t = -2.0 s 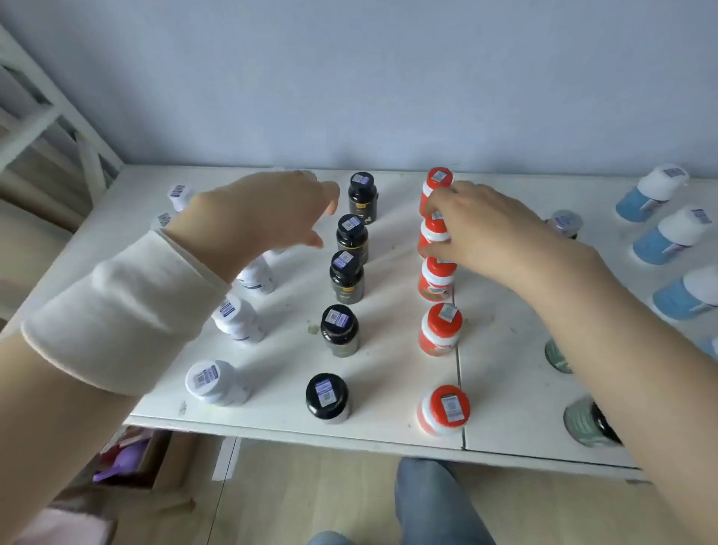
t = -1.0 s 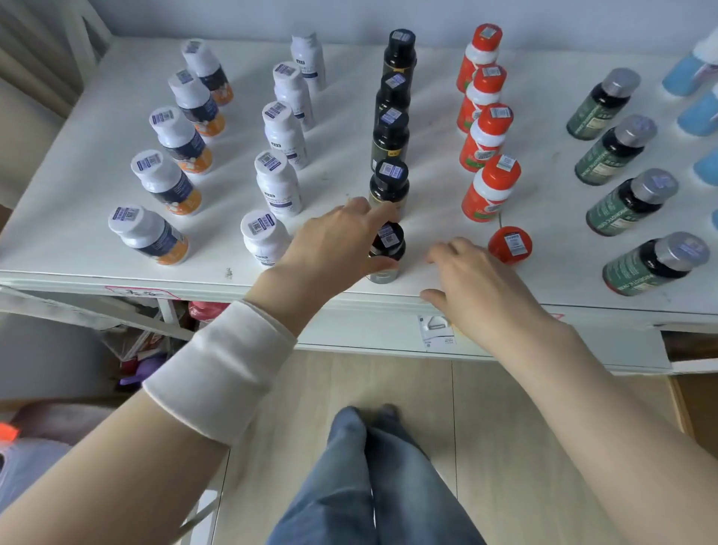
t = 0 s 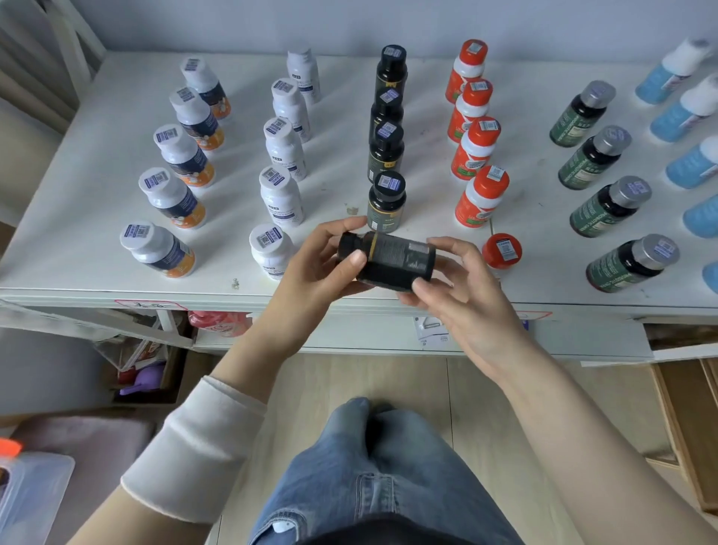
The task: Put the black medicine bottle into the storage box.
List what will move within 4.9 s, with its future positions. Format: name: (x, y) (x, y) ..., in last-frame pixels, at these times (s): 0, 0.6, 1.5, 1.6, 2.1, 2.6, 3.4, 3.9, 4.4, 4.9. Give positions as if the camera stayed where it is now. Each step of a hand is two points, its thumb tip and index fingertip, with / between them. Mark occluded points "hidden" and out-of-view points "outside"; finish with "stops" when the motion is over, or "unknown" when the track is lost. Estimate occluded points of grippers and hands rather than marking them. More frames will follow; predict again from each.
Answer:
black medicine bottle with yellow-trimmed label: (386, 201) (386, 201) (386, 201) (386, 201) (386, 201) (411, 148) (405, 141) (398, 144) (388, 198) (388, 198)
left hand: (368, 251)/(368, 224) (348, 239)/(377, 248) (393, 272)/(401, 234) (394, 273)/(400, 232) (403, 202)/(397, 166) (381, 124)/(385, 112) (382, 122)/(379, 94) (385, 110)/(393, 94) (394, 208)/(404, 176) (359, 145)/(367, 97)
right hand: (408, 286)/(421, 249) (388, 278)/(425, 234) (425, 233)/(442, 199) (423, 230)/(437, 196) (427, 201)/(439, 174) (417, 160)/(426, 131) (429, 145)/(429, 143) (394, 197)/(429, 153) (415, 165)/(425, 134) (418, 150)/(428, 120)

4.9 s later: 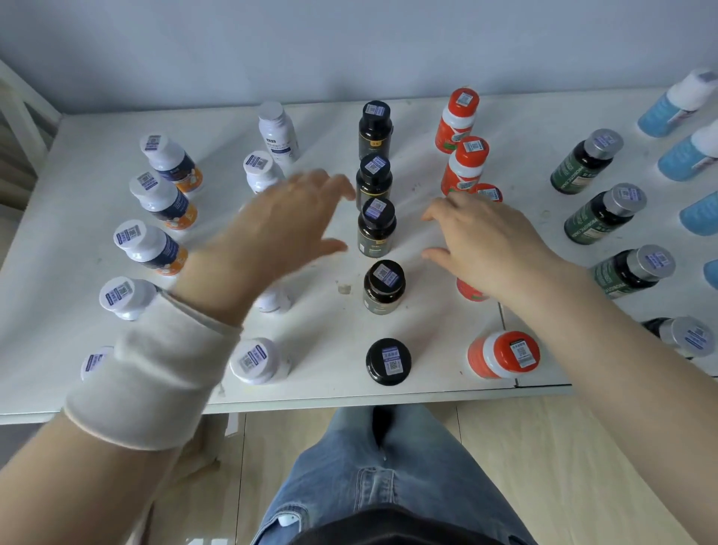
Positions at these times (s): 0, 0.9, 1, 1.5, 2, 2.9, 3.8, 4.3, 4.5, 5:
black medicine bottle with yellow-trimmed label: (376, 227) (391, 188) (396, 186) (393, 206) (395, 195) (378, 228) stops
black medicine bottle with yellow-trimmed label: (374, 179) (374, 179) (374, 179) (374, 179) (374, 179) (374, 179) (375, 188) (394, 151) (387, 146) (388, 157)
left hand: (348, 240)/(353, 184) (378, 191)/(372, 155) (375, 184)/(370, 153) (371, 196)/(370, 165) (370, 179)/(369, 150) (387, 238)/(394, 203) (381, 183)/(387, 151) (373, 134)/(370, 108) (365, 128)/(369, 110) (363, 132)/(368, 111)
right hand: (415, 243)/(423, 204) (409, 168)/(403, 165) (412, 170)/(404, 165) (423, 187)/(411, 193) (416, 215)/(426, 187) (416, 205)/(425, 164) (406, 173)/(406, 139) (409, 117)/(400, 130) (397, 141)/(404, 108) (413, 166)/(418, 118)

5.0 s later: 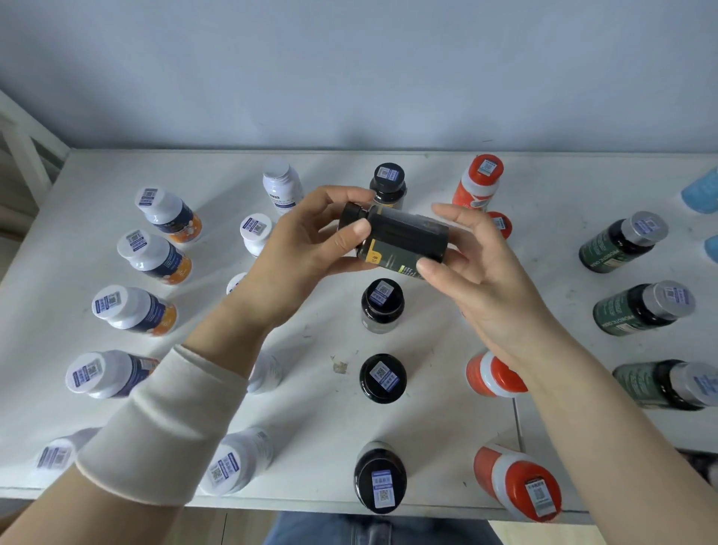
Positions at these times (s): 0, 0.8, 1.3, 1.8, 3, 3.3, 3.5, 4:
black medicine bottle with yellow-trimmed label: (395, 238) (388, 233) (392, 218) (387, 239) (382, 245) stops
black medicine bottle with yellow-trimmed label: (387, 184) (387, 184) (387, 184) (387, 184) (403, 158) (395, 167) (372, 198) (300, 351)
left hand: (366, 224)/(374, 200) (349, 200)/(366, 191) (381, 186)/(388, 157) (394, 248)/(406, 217) (395, 143)/(392, 121) (368, 139)/(366, 125) (357, 158)/(366, 122) (263, 408)/(233, 326)
right hand: (421, 269)/(430, 213) (384, 255)/(421, 237) (404, 268)/(430, 220) (428, 230)/(437, 194) (421, 159)/(428, 146) (434, 150)/(402, 177) (413, 201)/(366, 219) (349, 425)/(317, 356)

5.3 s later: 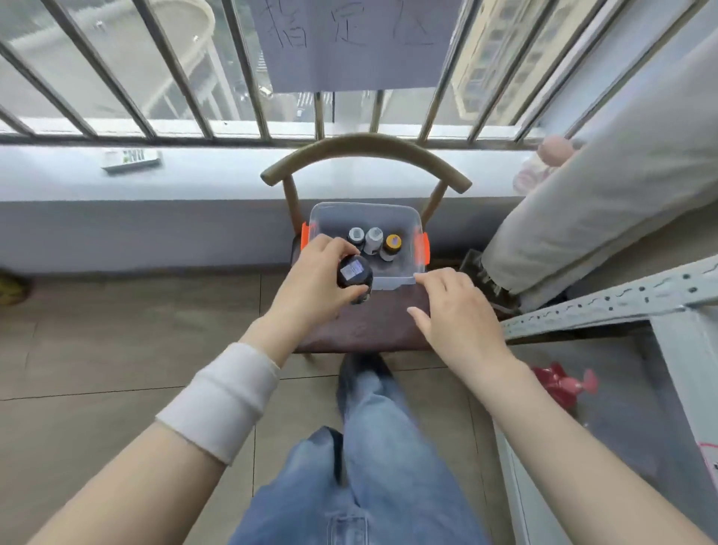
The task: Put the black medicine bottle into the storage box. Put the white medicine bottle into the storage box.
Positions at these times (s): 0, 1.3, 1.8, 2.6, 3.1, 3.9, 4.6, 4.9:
black medicine bottle with yellow-trimmed label: (355, 276) hidden (371, 240) hidden hidden hidden hidden hidden
left hand: (364, 288)/(356, 253) (350, 236)/(346, 221) (448, 286)/(458, 264) outside outside outside outside outside
right hand: (413, 320)/(423, 284) (382, 246)/(387, 233) (509, 330)/(530, 314) outside outside outside outside outside

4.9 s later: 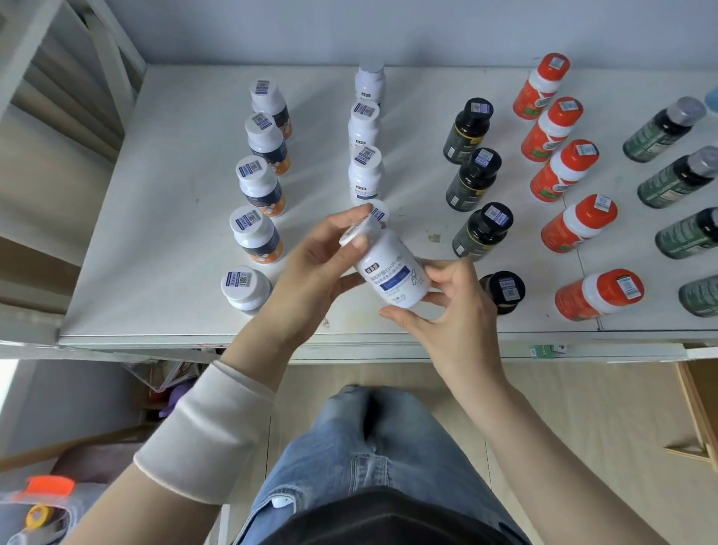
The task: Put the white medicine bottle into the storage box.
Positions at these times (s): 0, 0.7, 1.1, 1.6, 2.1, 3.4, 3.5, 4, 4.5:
white medicine bottle with blue-striped label: (386, 263) (378, 288) stops
white medicine bottle with blue-striped label: (376, 214) (376, 214) (376, 214) (382, 197) (381, 154) (376, 198) (374, 208) (375, 218) (375, 218)
left hand: (370, 240)/(377, 211) (385, 304)/(396, 265) (357, 226)/(352, 184) (383, 194)/(370, 167) (360, 149)/(358, 129) (382, 211)/(388, 166) (383, 223)/(388, 182) (380, 231)/(379, 180) (377, 178)/(366, 141)
right hand: (375, 314)/(421, 277) (408, 254)/(419, 216) (410, 243)/(422, 204) (401, 183)/(401, 174) (396, 165)/(414, 146) (414, 233)/(425, 197) (412, 228)/(421, 192) (407, 207)/(418, 173) (401, 176)/(405, 144)

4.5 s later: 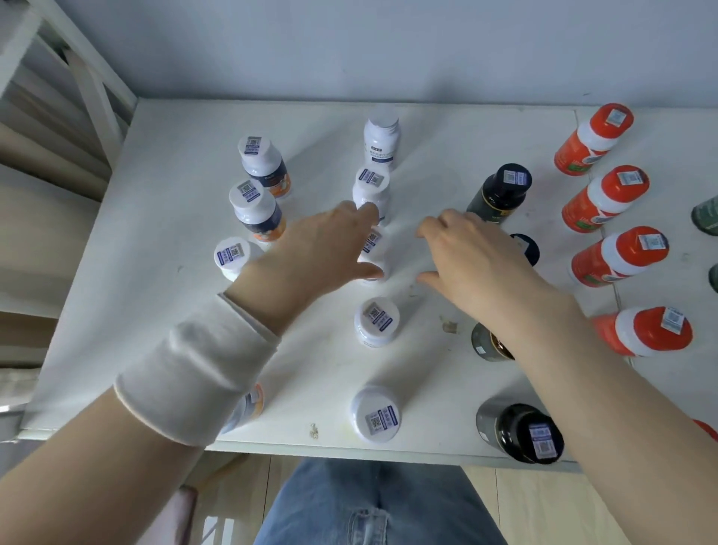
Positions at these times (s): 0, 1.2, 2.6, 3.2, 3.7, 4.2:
white medicine bottle with blue-striped label: (372, 253) (361, 222) (373, 250) stops
white medicine bottle with blue-striped label: (371, 189) (371, 189) (371, 189) (376, 195) (383, 165) (375, 190)
left hand: (383, 264)/(372, 215) (332, 228)/(325, 167) (378, 267)/(375, 212) (380, 201)/(379, 161) (365, 142)/(364, 132) (351, 167)/(350, 142)
right hand: (412, 265)/(420, 223) (391, 256)/(401, 204) (406, 228)/(419, 186) (406, 195)/(414, 170) (391, 191)/(417, 151) (399, 225)/(409, 173)

